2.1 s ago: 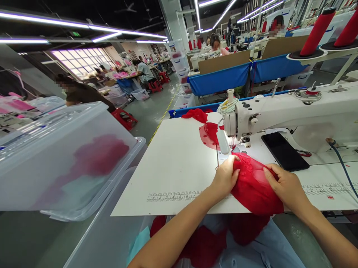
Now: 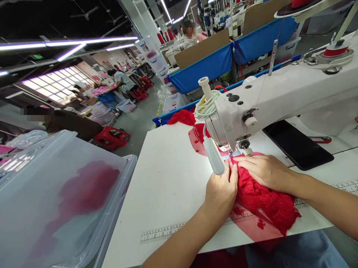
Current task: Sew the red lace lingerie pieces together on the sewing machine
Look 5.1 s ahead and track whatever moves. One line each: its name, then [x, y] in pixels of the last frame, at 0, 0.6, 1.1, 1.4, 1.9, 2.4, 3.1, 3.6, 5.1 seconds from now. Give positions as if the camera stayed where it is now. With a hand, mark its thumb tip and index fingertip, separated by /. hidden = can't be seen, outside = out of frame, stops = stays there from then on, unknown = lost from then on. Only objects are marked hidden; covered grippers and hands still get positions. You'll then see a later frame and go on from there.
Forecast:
red lace and mesh lingerie piece: [261, 201] [262, 200] [261, 200] [261, 200] [261, 199] [260, 198] [259, 196] [257, 194] [254, 191]
left hand: [226, 174]/[235, 166] [224, 174]/[231, 167] [225, 173]/[229, 168] [223, 173]/[229, 168] [228, 172]/[229, 167] [224, 171]/[227, 169] [222, 170]/[228, 167] [234, 171]/[226, 156] [222, 167]/[221, 157]
right hand: [249, 166]/[233, 166] [250, 165]/[237, 166] [252, 165]/[239, 167] [251, 164]/[241, 168] [250, 164]/[240, 167] [248, 163]/[238, 163] [247, 163]/[241, 165] [244, 165]/[239, 165] [248, 164]/[238, 164]

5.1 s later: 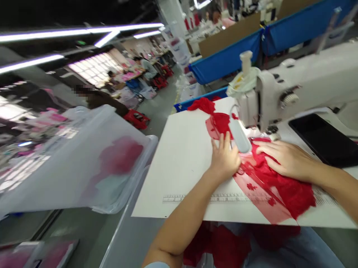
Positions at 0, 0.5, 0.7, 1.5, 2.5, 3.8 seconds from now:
red lace and mesh lingerie piece: [271, 181] [264, 171] [266, 171] [275, 182] stops
left hand: [241, 154]/[240, 145] [261, 163]/[251, 160] [257, 161]/[248, 158] [266, 181]/[257, 157] [267, 183]/[257, 156] [262, 174]/[256, 156]
right hand: [269, 154]/[258, 153] [267, 156]/[256, 149] [271, 153]/[259, 151] [267, 162]/[264, 164] [268, 159]/[264, 161] [274, 157]/[264, 162]

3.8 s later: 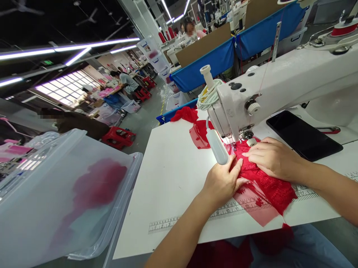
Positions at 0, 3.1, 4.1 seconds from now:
red lace and mesh lingerie piece: [261, 183] [243, 166] [250, 170]
red mesh lingerie cup piece: [272, 240] [261, 233] [271, 244]
left hand: [248, 179]/[241, 160] [254, 193]/[250, 186] [231, 171]/[240, 172]

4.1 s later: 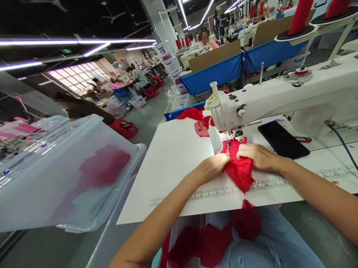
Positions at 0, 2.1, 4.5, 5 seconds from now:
red mesh lingerie cup piece: [246, 221] [249, 207] stops
left hand: [223, 163]/[230, 166] [226, 158]/[230, 159] [222, 161]/[229, 154] [222, 161]/[231, 155]
right hand: [244, 159]/[243, 164] [240, 154]/[240, 162] [241, 152]/[235, 153] unknown

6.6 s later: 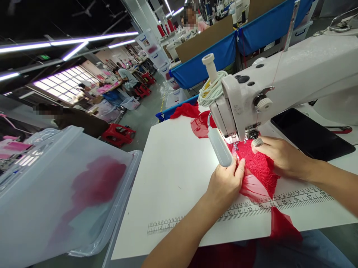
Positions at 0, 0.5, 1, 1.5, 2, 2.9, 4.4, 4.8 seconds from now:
red lace and mesh lingerie piece: [255, 168] [253, 166] [254, 166] [252, 165] [249, 163] [243, 156] [242, 154] [247, 156]
red mesh lingerie cup piece: [282, 229] [282, 227] [281, 225] [280, 225] [276, 227] [260, 218] [268, 221] [266, 220]
left hand: [235, 169]/[241, 159] [236, 172]/[240, 156] [239, 173]/[241, 158] [239, 172]/[240, 156] [245, 169]/[245, 172] [233, 157]/[229, 164] unknown
right hand: [256, 155]/[263, 161] [255, 149]/[264, 160] [257, 149]/[264, 158] [256, 150]/[259, 158] [259, 159]/[243, 159] [255, 153]/[249, 150] [257, 145]/[250, 148] [262, 155]/[261, 160]

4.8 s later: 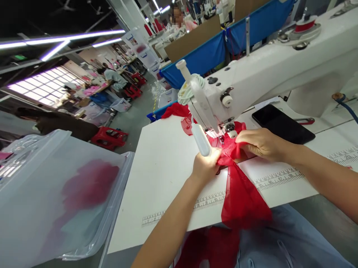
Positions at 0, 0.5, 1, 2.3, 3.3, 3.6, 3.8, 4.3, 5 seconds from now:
red lace and mesh lingerie piece: [228, 147] [231, 151] [230, 151] [229, 152] [230, 148] [229, 148] [227, 147] [221, 143] [221, 141]
red mesh lingerie cup piece: [243, 199] [251, 202] [249, 202] [248, 201] [249, 199] [248, 198] [247, 199] [239, 193] [237, 196]
left hand: [218, 154]/[222, 159] [224, 164]/[228, 154] [240, 185]/[229, 155] [243, 182]/[227, 152] [235, 164]/[226, 152] [227, 163]/[228, 153] [221, 158]/[227, 157] [219, 153]/[226, 153] [221, 153]/[224, 157]
right hand: [237, 145]/[239, 150] [238, 152]/[247, 154] [238, 153]/[250, 154] [237, 146]/[240, 151] [246, 151]/[232, 150] [243, 145]/[239, 151] [242, 148]/[234, 153] [227, 145]/[237, 153] [229, 147]/[228, 150]

